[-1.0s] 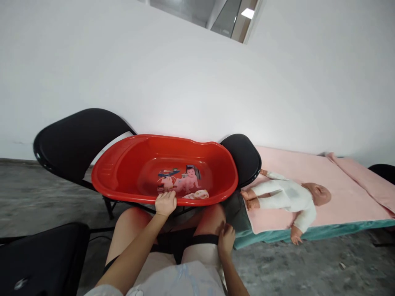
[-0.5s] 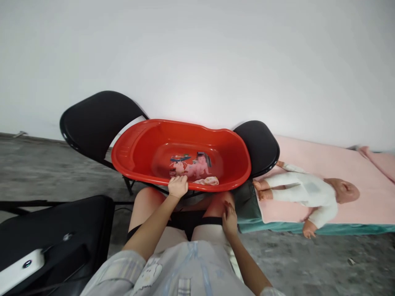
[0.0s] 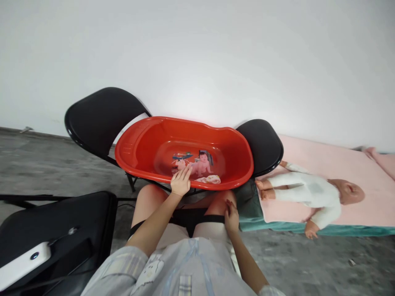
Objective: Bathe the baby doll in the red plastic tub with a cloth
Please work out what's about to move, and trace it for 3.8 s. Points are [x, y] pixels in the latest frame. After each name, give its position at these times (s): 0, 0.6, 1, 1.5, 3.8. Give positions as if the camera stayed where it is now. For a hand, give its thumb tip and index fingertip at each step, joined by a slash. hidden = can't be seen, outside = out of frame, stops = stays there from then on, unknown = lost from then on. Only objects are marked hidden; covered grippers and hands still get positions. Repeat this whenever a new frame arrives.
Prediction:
baby doll in white onesie: [315, 192] [315, 192] [315, 192] [315, 192] [298, 184]
left hand: [187, 178]/[192, 168] [186, 180]/[189, 180] [186, 180]/[188, 181] [187, 180]/[188, 180] [267, 194]/[264, 170]
right hand: [227, 211]/[225, 201] [227, 211]/[225, 201] [227, 211]/[225, 201] [227, 211]/[225, 201] [345, 189]/[319, 185]

